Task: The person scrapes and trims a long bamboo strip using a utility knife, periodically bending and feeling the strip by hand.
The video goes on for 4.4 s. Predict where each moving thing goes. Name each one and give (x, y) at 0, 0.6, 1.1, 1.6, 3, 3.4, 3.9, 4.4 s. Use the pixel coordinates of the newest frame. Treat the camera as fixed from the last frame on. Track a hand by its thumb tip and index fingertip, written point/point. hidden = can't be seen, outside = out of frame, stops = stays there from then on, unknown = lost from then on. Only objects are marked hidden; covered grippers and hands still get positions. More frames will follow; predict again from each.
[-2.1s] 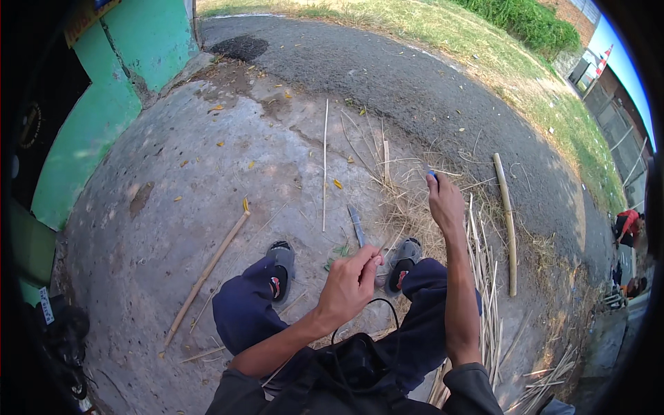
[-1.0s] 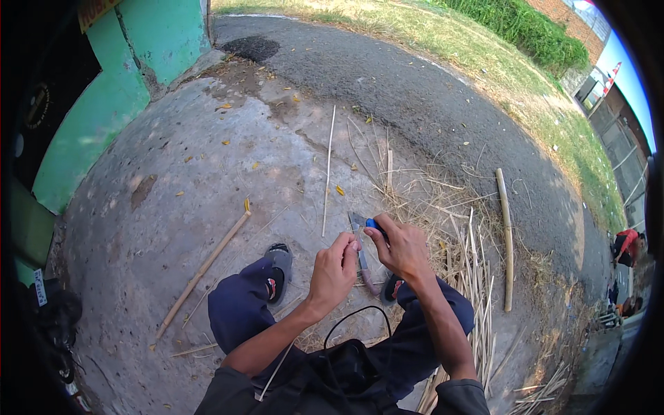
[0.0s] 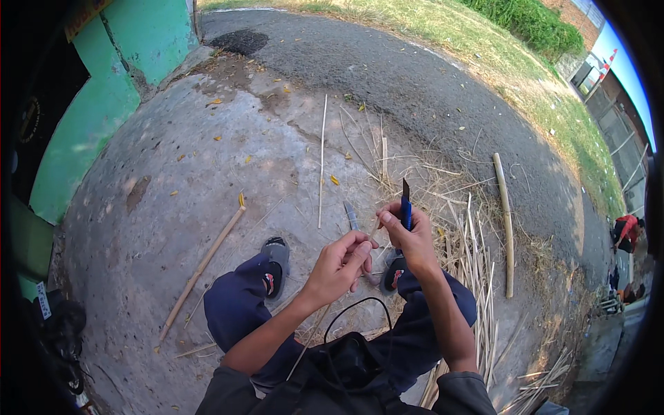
blue utility knife: (406, 211) (377, 228) (404, 195) (379, 227) (375, 227) (374, 233) (368, 228) (403, 216)
long thin bamboo strip: (363, 246) (356, 247) (360, 252) (353, 245) (349, 242) (354, 246) (351, 245) (357, 249)
left hand: (367, 244)/(375, 251) (360, 243)/(366, 256) (362, 252)/(363, 268) (357, 244)/(365, 254) (356, 241)/(363, 247) (358, 243)/(366, 254) (357, 244)/(364, 255) (360, 248)/(370, 253)
right hand: (381, 215)/(378, 216) (374, 235)/(380, 227) (398, 205)/(407, 210) (376, 233)/(383, 227) (372, 234)/(379, 227) (369, 242)/(378, 235) (369, 230)/(380, 225) (401, 218)/(405, 219)

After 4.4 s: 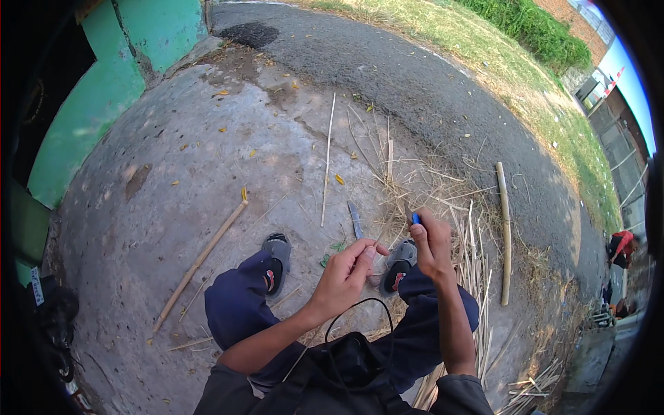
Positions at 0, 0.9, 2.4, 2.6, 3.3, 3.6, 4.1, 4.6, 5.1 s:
blue utility knife: (415, 219) (380, 222) (472, 180) (397, 229) (428, 186) (438, 203) (510, 240) (564, 296) (548, 282)
long thin bamboo strip: (369, 250) (360, 244) (362, 248) (362, 245) (376, 263) (369, 252) (388, 266) (433, 256) (457, 143)
left hand: (374, 249)/(382, 254) (367, 242)/(369, 253) (367, 249)/(366, 258) (367, 246)/(370, 254) (382, 263)/(380, 271) (372, 253)/(375, 266) (395, 319)/(390, 267) (206, 246)/(192, 224) (199, 158)/(197, 169)
right hand: (414, 221)/(416, 223) (383, 221)/(391, 221) (465, 172)/(462, 185) (394, 233)/(403, 232) (425, 187)/(427, 195) (433, 202)/(420, 202) (484, 239)/(484, 240) (567, 282)/(564, 279) (556, 265)/(553, 260)

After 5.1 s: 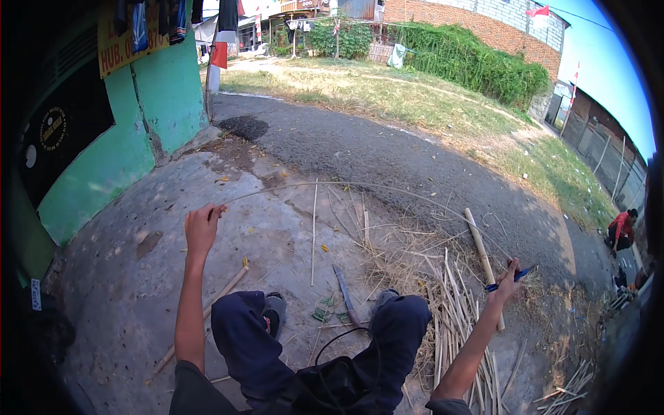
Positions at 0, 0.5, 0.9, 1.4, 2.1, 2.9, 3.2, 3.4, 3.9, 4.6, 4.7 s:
blue utility knife: (514, 277) (428, 247) (435, 252) (437, 251) (431, 236) (403, 232) (397, 235) (372, 243) (347, 262) stops
long thin bamboo strip: (376, 185) (344, 112) (340, 107) (342, 112) (333, 237) (343, 273) (348, 277) (340, 275) (331, 275) stops
left hand: (223, 207)/(220, 216) (236, 198)/(239, 210) (220, 201)/(228, 213) (215, 203)/(223, 214) (180, 211)/(169, 189) (348, 269)/(359, 277) (347, 278)/(356, 286) (336, 268)/(342, 278) (333, 272)/(337, 284) stops
right hand: (515, 259)/(512, 258) (441, 224)/(436, 221) (447, 233)/(440, 228) (450, 233)/(442, 229) (421, 226)/(416, 229) (387, 230)/(386, 225) (378, 235)/(380, 230) (366, 245)/(368, 240) (344, 263)/(353, 262) (341, 270)/(346, 266) (342, 272)/(347, 268)

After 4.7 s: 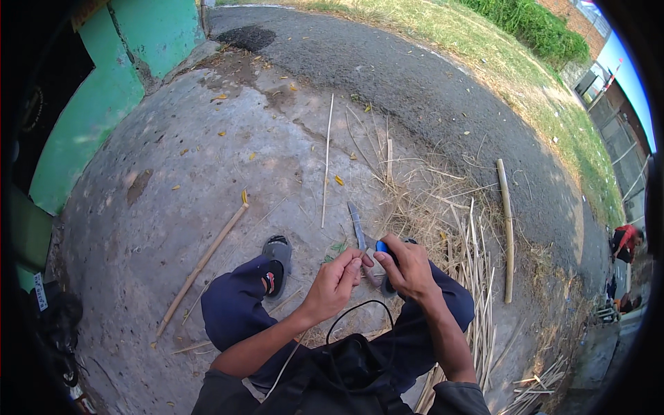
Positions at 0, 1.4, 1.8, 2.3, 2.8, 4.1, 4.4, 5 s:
blue utility knife: (381, 247) (377, 252) (390, 242) (446, 224) (434, 223) (436, 220) (434, 224) (546, 263)
long thin bamboo strip: (357, 260) (359, 264) (362, 265) (369, 272) (365, 266) (367, 270) (364, 271) (368, 311)
left hand: (359, 261)/(365, 270) (361, 259)/(365, 272) (364, 264)/(366, 278) (364, 274)/(366, 288) (367, 271)/(374, 276) (365, 275)/(370, 278) (367, 274)/(371, 272) (318, 344)/(321, 294)
right hand: (375, 255)/(382, 247) (373, 260)/(382, 255) (382, 250)/(394, 247) (451, 210)/(434, 215) (413, 220)/(408, 215) (427, 216)/(416, 215) (408, 227)/(410, 223) (548, 253)/(546, 248)

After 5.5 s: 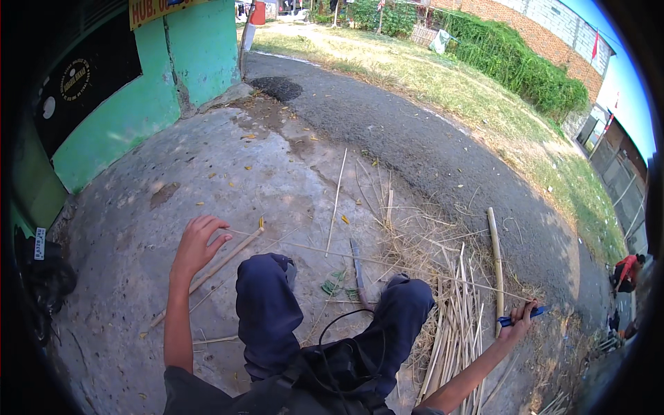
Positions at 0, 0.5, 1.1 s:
blue utility knife: (525, 315) (527, 323) (492, 278)
long thin bamboo strip: (382, 264) (375, 246) (416, 90)
left hand: (231, 241)/(228, 231) (196, 256)/(191, 254) (243, 190)/(240, 194)
right hand: (535, 305)/(535, 297) (530, 307)/(529, 302) (491, 264)/(483, 264)

